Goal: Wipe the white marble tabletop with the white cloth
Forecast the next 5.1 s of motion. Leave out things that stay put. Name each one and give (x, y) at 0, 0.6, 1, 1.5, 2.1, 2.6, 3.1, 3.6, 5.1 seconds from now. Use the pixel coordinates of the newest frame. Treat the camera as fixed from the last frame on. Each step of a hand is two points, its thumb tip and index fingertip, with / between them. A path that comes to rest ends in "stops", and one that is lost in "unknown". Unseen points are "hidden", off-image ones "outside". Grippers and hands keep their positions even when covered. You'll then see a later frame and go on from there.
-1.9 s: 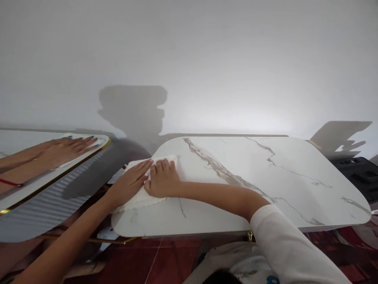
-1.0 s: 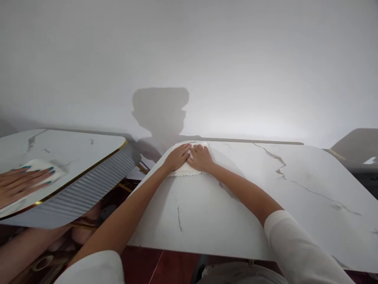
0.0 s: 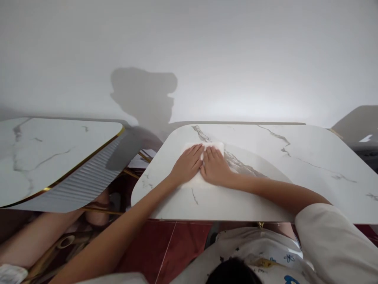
white cloth with scalloped edges: (203, 164) (225, 174) (221, 136) (235, 130) (232, 176) (260, 178) (235, 133) (252, 129) (264, 151)
left hand: (201, 159)/(206, 147) (224, 168)/(225, 155) (221, 130)/(222, 124) (235, 125)/(236, 121) (232, 167)/(232, 154) (257, 171)/(257, 156) (237, 127)/(238, 122) (253, 124)/(255, 120) (263, 141)/(265, 135)
right hand: (201, 165)/(205, 150) (227, 175)/(223, 159) (222, 134)/(220, 125) (236, 128)/(235, 120) (235, 174)/(233, 157) (263, 176)/(255, 160) (238, 130)/(235, 122) (255, 127)/(252, 120) (266, 147)/(263, 138)

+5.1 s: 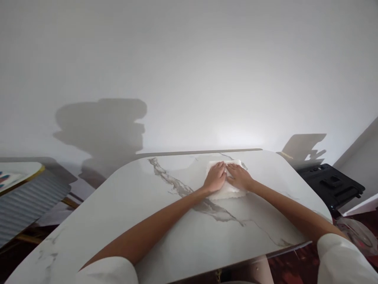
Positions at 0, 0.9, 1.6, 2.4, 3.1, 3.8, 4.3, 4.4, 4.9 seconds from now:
white cloth with scalloped edges: (226, 180) (235, 162) (233, 219) (242, 172) (242, 157) (258, 228) (266, 191) (259, 179) (251, 155)
left hand: (224, 170)/(227, 163) (235, 157)/(237, 152) (230, 214)/(230, 191) (241, 166)/(241, 159) (244, 154)/(244, 149) (259, 224)/(255, 197) (272, 186)/(266, 174) (261, 173)/(257, 165) (254, 152)/(251, 147)
right hand: (228, 176)/(224, 166) (238, 159)/(236, 152) (237, 214)/(230, 194) (242, 168)/(237, 160) (246, 154)/(241, 148) (265, 223)/(254, 201) (273, 187)/(266, 176) (264, 175)/(258, 166) (256, 152)/(251, 148)

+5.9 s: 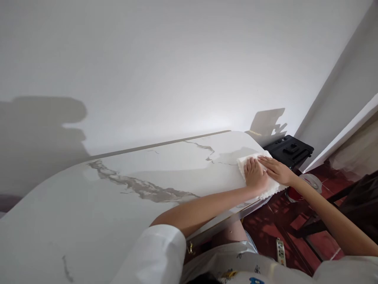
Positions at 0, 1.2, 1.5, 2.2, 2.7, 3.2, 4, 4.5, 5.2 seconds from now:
white cloth with scalloped edges: (260, 174) (171, 151) (110, 163) outside outside (71, 208) (117, 164) (99, 201) (110, 251)
left hand: (262, 170)/(255, 159) (170, 147)/(174, 144) (107, 156)/(115, 154) outside/(11, 212) outside/(1, 270) (65, 200)/(77, 185) (110, 159)/(117, 151) (92, 196)/(105, 179) (106, 241)/(110, 212)
right hand: (264, 169)/(256, 160) (174, 147)/(173, 143) (109, 159)/(115, 155) outside/(3, 219) outside (64, 205)/(76, 187) (113, 161)/(119, 152) (94, 202)/(105, 181) (110, 247)/(109, 221)

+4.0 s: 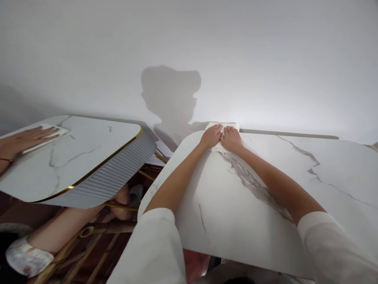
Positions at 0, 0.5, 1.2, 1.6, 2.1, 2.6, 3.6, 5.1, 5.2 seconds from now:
white cloth with scalloped edges: (222, 137) (216, 166) (227, 215) (232, 159) (238, 137) (247, 156) (263, 179) (255, 174) (253, 185)
left hand: (220, 132)/(223, 127) (214, 160)/(220, 149) (225, 204)/(227, 182) (231, 153)/(231, 143) (238, 132)/(241, 129) (246, 151)/(249, 142) (263, 174)/(263, 161) (254, 168)/(258, 158) (251, 178)/(254, 166)
right hand: (222, 135)/(225, 128) (216, 166)/(221, 152) (230, 214)/(228, 190) (235, 157)/(233, 146) (241, 135)/(240, 128) (248, 156)/(251, 145) (269, 179)/(264, 164) (260, 174)/(258, 159) (257, 185)/(256, 168)

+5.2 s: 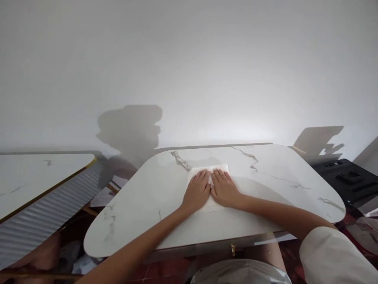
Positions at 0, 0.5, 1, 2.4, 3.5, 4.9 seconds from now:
white cloth with scalloped edges: (210, 188) (231, 213) (225, 158) (238, 216) (246, 152) (280, 210)
left hand: (208, 182)/(211, 172) (226, 205)/(229, 187) (224, 153)/(228, 149) (237, 209)/(239, 191) (248, 150)/(247, 144) (280, 205)/(274, 185)
right hand: (212, 186)/(211, 173) (236, 208)/(229, 190) (228, 156)/(226, 149) (243, 212)/(238, 192) (250, 151)/(245, 145) (287, 207)/(276, 187)

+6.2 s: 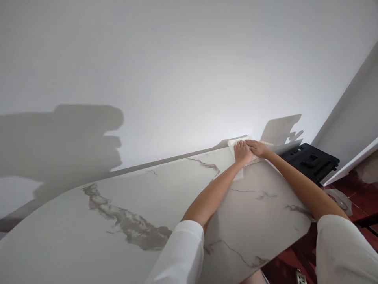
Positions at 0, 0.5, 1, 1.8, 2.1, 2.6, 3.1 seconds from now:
white cloth with scalloped edges: (246, 151) (269, 170) (268, 213) outside outside (46, 218) (67, 204)
left hand: (248, 148)/(245, 142) (273, 169)/(269, 158) (270, 214)/(265, 192) outside outside (24, 216)/(54, 198) (46, 201)/(69, 186)
right hand: (251, 148)/(243, 143) (275, 168)/(264, 160) (278, 210)/(261, 190) outside outside (33, 220)/(50, 199) (52, 207)/(72, 187)

